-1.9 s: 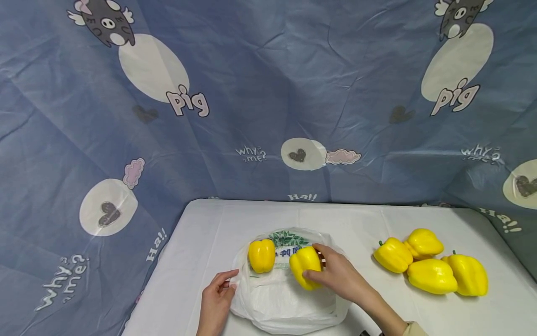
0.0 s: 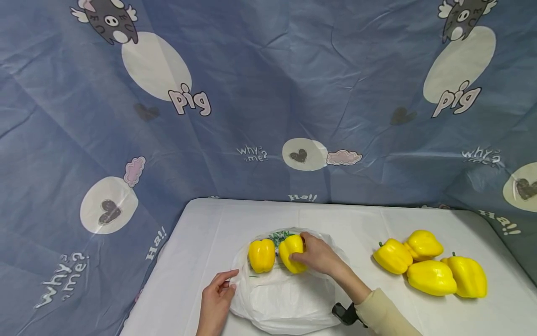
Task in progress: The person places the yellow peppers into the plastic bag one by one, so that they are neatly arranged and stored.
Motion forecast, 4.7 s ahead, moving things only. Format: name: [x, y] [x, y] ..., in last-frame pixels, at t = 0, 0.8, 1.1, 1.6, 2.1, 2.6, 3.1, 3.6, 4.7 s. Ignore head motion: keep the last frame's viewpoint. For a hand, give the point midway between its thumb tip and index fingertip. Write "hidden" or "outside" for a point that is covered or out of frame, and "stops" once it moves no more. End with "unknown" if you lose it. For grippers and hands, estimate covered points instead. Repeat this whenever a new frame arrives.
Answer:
right hand: [289, 247] [286, 245] [286, 243] [287, 244] [290, 245] [293, 247] [296, 247] [303, 250] [320, 259]

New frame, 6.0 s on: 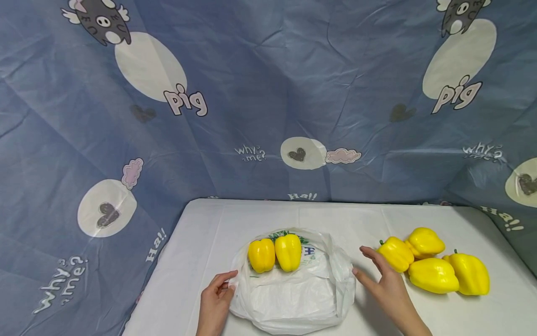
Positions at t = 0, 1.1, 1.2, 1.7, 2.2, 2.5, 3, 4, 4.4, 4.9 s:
yellow bell pepper: [395, 254] [395, 254] [395, 254] [393, 254] [392, 253] [391, 253] [388, 254] [385, 254] [381, 254] [376, 253]
right hand: [351, 259] [381, 246] [382, 245] [385, 245] [383, 247] [383, 249] [382, 250] [380, 250] [377, 248] [373, 247]

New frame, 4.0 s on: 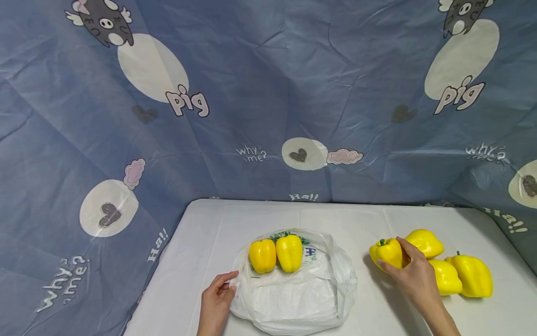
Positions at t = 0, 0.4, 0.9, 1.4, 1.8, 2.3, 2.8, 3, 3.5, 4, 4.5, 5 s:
yellow bell pepper: [387, 256] [383, 256] [377, 255] [373, 253] [369, 253] [362, 252] [351, 253] [348, 253] [336, 254] [326, 255] [320, 255] [318, 254]
right hand: [382, 251] [378, 249] [374, 248] [372, 244] [368, 243] [360, 243] [350, 244] [346, 243] [335, 244] [324, 245] [317, 245] [315, 244]

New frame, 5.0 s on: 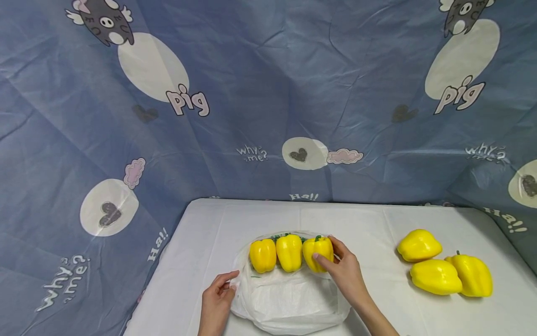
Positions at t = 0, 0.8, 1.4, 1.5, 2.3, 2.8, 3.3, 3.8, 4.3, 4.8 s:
right hand: [315, 243] [314, 245] [315, 245] [315, 244] [314, 243] [314, 244] [315, 245] [321, 246] [334, 249] [355, 251]

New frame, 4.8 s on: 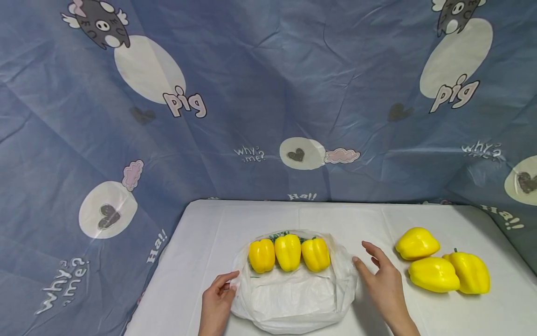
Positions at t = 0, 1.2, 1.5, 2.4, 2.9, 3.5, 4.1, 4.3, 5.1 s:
yellow bell pepper: [433, 274] [433, 274] [433, 274] [431, 274] [430, 273] [426, 271] [422, 270] [420, 270] [410, 267]
right hand: [353, 249] [410, 267] [425, 269] [441, 271] [435, 269] [430, 268] [425, 272] [423, 271] [413, 264]

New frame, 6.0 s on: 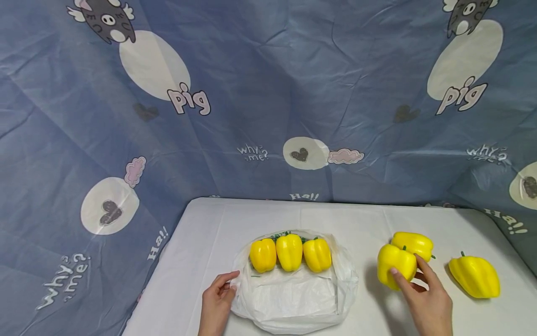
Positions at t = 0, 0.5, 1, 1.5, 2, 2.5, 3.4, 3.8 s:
yellow bell pepper: [397, 267] [388, 266] [381, 265] [371, 265] [361, 265] [351, 265] [330, 267] [321, 271]
right hand: [402, 259] [394, 258] [384, 258] [371, 255] [361, 255] [350, 259] [328, 263] [318, 268]

